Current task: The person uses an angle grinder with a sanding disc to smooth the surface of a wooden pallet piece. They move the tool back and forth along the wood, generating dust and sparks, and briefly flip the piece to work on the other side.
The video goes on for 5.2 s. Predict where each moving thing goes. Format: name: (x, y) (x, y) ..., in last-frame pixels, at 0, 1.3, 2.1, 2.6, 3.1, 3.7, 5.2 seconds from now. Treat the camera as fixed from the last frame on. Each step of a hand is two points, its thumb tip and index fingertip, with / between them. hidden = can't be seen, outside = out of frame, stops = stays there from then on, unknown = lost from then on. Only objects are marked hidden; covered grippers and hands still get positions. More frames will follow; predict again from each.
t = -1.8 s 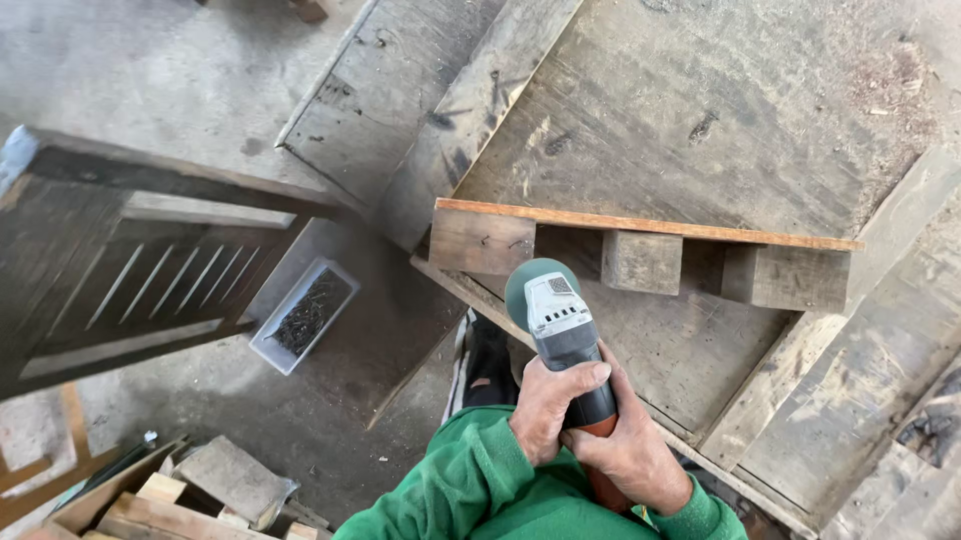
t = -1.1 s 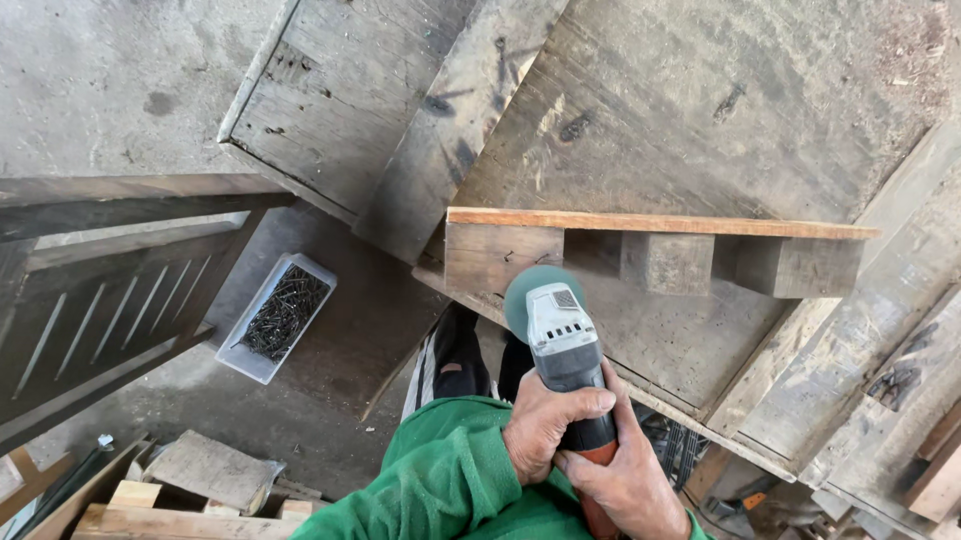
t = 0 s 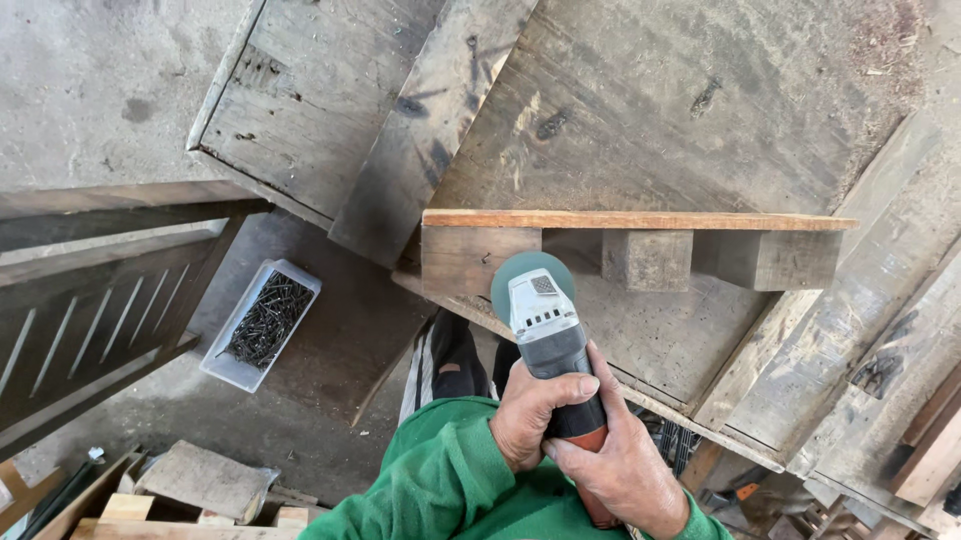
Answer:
angle grinder with green sanding disc: (559, 364) (511, 322) (480, 330) (487, 356) (506, 396) (545, 387) (520, 366)
left hand: (587, 379)/(592, 355) (538, 326)/(543, 304) (505, 340)/(513, 319) (510, 372)/(517, 344) (529, 405)/(532, 370) (572, 404)/(569, 368) (545, 381)/(549, 355)
right hand: (554, 444)/(596, 338) (512, 402)/(543, 294) (489, 414)/(511, 302) (504, 442)/(517, 330) (532, 471)/(525, 357) (568, 459)/(569, 349) (534, 448)/(551, 339)

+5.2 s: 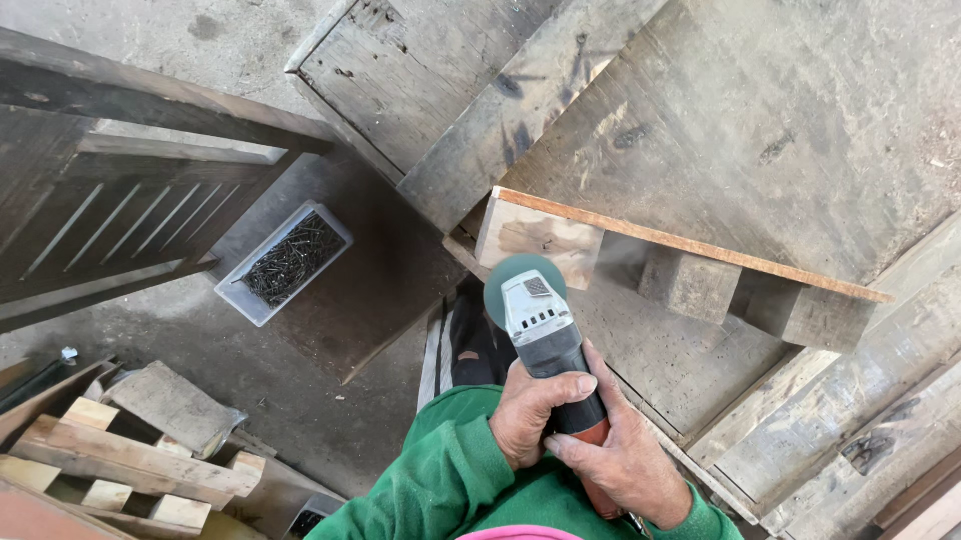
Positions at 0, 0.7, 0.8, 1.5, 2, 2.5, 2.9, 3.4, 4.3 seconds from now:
angle grinder with green sanding disc: (554, 361) (610, 374) (618, 377) (570, 352) (555, 339) (596, 352) (611, 361) (550, 357) (604, 382)
left hand: (582, 380)/(585, 358) (645, 399)/(641, 371) (654, 402)/(650, 375) (601, 369)/(602, 350) (584, 354)/(585, 335) (627, 372)/(626, 356) (643, 383)/(643, 364) (581, 372)/(579, 351) (639, 404)/(637, 379)
right hand: (551, 445)/(585, 345) (603, 456)/(639, 357) (609, 456)/(645, 359) (567, 437)/(597, 340) (553, 422)/(585, 318) (586, 432)/(623, 343) (596, 439)/(638, 352) (552, 439)/(572, 337) (590, 459)/(633, 364)

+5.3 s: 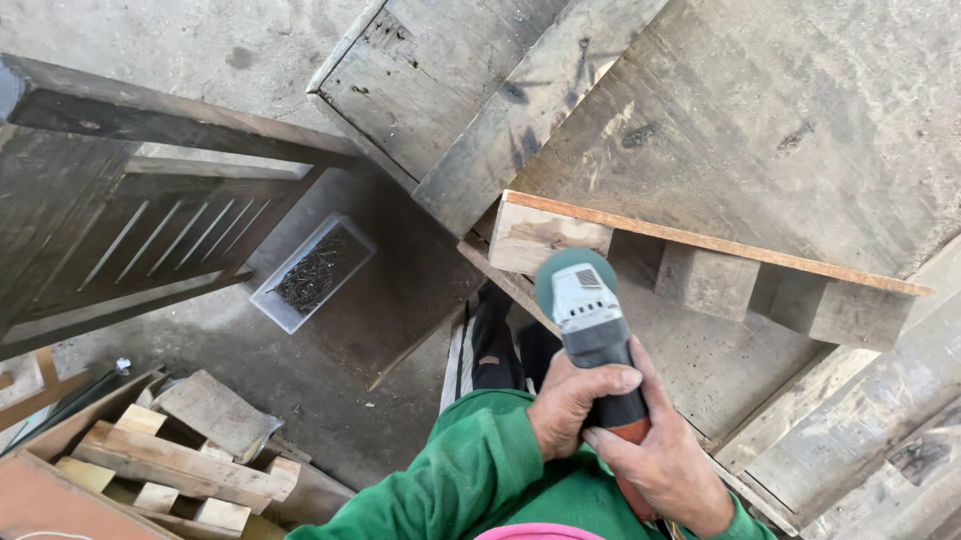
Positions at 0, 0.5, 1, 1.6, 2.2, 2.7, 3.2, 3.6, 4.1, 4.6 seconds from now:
angle grinder with green sanding disc: (599, 354) (578, 338) (634, 345) (595, 321) (606, 317) (646, 328) (569, 299) (624, 309) (657, 310) (593, 261)
left hand: (626, 374)/(629, 352) (602, 352)/(606, 329) (664, 367)/(663, 344) (623, 337)/(626, 316) (635, 332)/(636, 314) (675, 344)/(675, 329) (596, 309)/(602, 293) (656, 326)/(654, 308) (689, 326)/(688, 315) (615, 272)/(621, 262)
right hand: (593, 433)/(635, 335) (574, 418)/(609, 307) (626, 424)/(666, 329) (592, 404)/(629, 308) (598, 397)/(637, 299) (629, 401)/(674, 320) (569, 380)/(601, 283) (615, 389)/(658, 301) (641, 382)/(684, 307) (596, 340)/(626, 247)

